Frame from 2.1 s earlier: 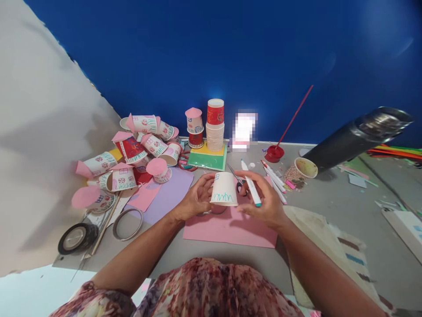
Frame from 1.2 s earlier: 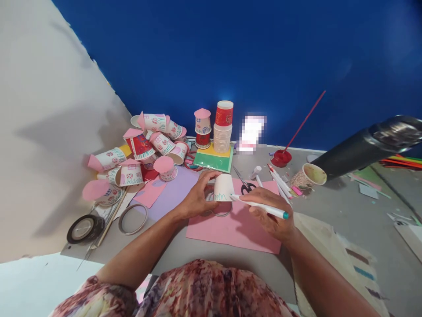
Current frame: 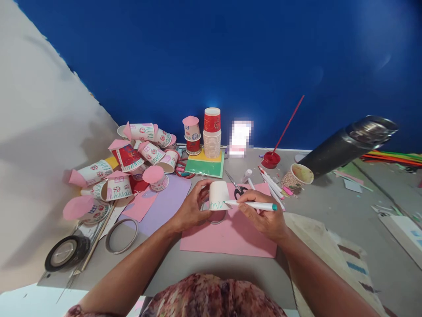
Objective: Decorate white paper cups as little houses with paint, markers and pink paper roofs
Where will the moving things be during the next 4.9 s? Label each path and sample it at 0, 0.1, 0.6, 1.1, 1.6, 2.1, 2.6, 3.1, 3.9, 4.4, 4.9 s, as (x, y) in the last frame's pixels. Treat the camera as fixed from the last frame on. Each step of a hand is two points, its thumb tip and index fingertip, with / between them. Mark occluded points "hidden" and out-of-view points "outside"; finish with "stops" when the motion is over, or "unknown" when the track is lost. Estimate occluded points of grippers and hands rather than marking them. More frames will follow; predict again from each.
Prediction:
white paper cup with house drawing: (219, 195) (219, 195) (220, 194) (219, 194) (223, 201) (223, 204) (220, 197) (221, 198) (221, 198) (221, 197) (223, 201)
white marker with teal end: (252, 205) (253, 206) (256, 203) (258, 199) (244, 192) (239, 198) (255, 212) (252, 212) (257, 207) (262, 204) (259, 207)
left hand: (221, 214)/(216, 185) (221, 213)/(215, 185) (220, 213)/(214, 184) (221, 212)/(213, 184) (225, 225)/(218, 188) (223, 227)/(225, 187) (219, 218)/(215, 184) (222, 220)/(218, 186) (220, 220)/(215, 187) (219, 221)/(214, 187) (222, 223)/(217, 189)
right hand: (240, 204)/(239, 207) (241, 204)/(239, 211) (244, 202)/(242, 207) (249, 198)/(245, 203) (230, 219)/(233, 183) (226, 222)/(226, 186) (242, 212)/(237, 212) (239, 212)/(236, 214) (245, 205)/(243, 209) (250, 202)/(247, 208) (247, 205)/(244, 209)

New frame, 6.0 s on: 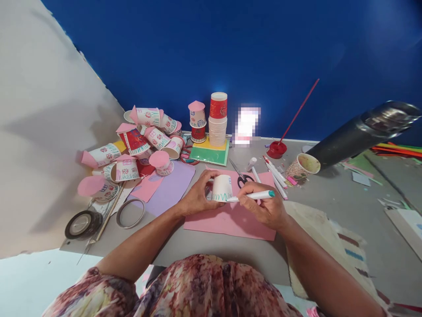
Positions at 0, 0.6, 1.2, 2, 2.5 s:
white marker with teal end: (252, 196) (251, 180) (248, 176) (243, 178) (246, 187)
left hand: (226, 204)/(223, 176) (226, 204)/(223, 172) (222, 206)/(221, 168) (223, 210)/(217, 166) (215, 197)/(213, 170)
right hand: (240, 194)/(238, 201) (233, 195)/(236, 172) (240, 195)/(242, 167) (233, 200)/(235, 171) (237, 196)/(234, 177)

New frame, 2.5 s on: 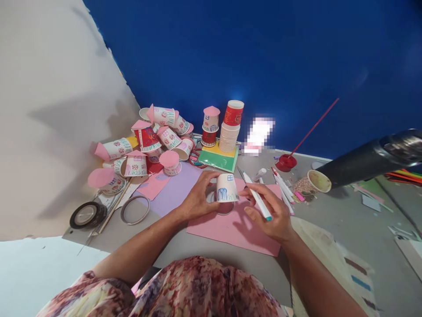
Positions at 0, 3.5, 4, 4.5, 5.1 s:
white paper cup with house drawing: (227, 188) (220, 182) (218, 178) (224, 181) (225, 193)
white marker with teal end: (258, 198) hidden (239, 189) (240, 194) (242, 197)
left hand: (223, 203)/(223, 176) (214, 195)/(214, 169) (215, 190)/(213, 168) (219, 195)/(218, 169) (221, 207)/(227, 177)

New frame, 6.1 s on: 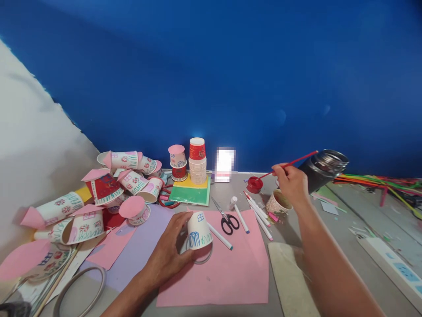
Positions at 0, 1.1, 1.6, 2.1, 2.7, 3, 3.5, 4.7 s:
white paper cup with house drawing: (198, 231) (198, 230) (195, 220) (197, 223) (198, 226) stops
long red paintbrush: (288, 165) (305, 168) (303, 173) (269, 202) (264, 208) stops
left hand: (194, 246)/(194, 216) (191, 244)/(192, 214) (192, 237)/(186, 205) (193, 244)/(191, 210) (194, 247)/(192, 212) stops
right hand: (274, 164)/(270, 170) (287, 165)/(283, 171) (289, 167)/(280, 174) (259, 197)/(252, 202) (253, 203)/(248, 206) stops

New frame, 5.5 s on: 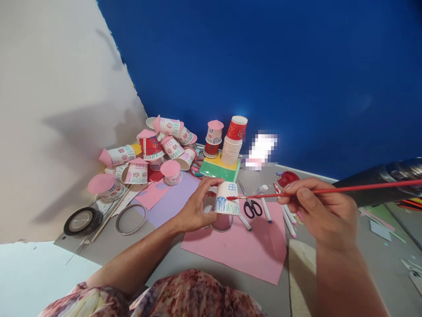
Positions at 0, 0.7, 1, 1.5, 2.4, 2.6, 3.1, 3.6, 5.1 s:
long red paintbrush: (326, 190) (327, 190) (327, 191) (329, 190) (331, 189) (330, 189) (329, 190) (329, 190) (345, 189)
right hand: (298, 188)/(289, 192) (304, 187)/(296, 192) (305, 187)/(297, 190) (305, 187)/(296, 190) (304, 187)/(294, 190) (305, 187)/(294, 191) (300, 189)/(291, 193) (300, 188)/(293, 193) (311, 187)/(302, 191)

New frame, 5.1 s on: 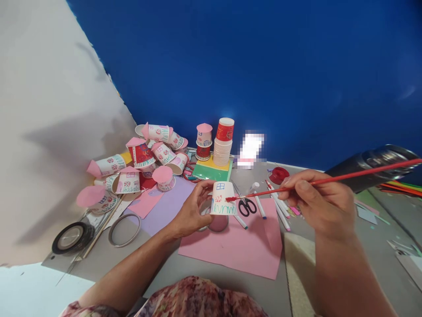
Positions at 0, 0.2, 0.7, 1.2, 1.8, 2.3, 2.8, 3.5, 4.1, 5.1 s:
long red paintbrush: (324, 180) (324, 181) (327, 181) (331, 180) (331, 180) (328, 180) (329, 180) (331, 181) (336, 180) (335, 181)
left hand: (217, 218)/(216, 186) (219, 219)/(216, 186) (219, 219)/(218, 187) (219, 219)/(218, 187) (219, 220)/(220, 188) (220, 221)/(220, 189) (221, 221)/(221, 190) (221, 221)/(220, 189) (224, 220)/(221, 189) (225, 222)/(222, 190)
right hand: (295, 181)/(287, 186) (297, 181)/(288, 185) (295, 182)/(286, 186) (299, 180)/(290, 185) (298, 179)/(288, 184) (297, 180)/(288, 186) (297, 180)/(289, 185) (299, 183)/(290, 186) stops

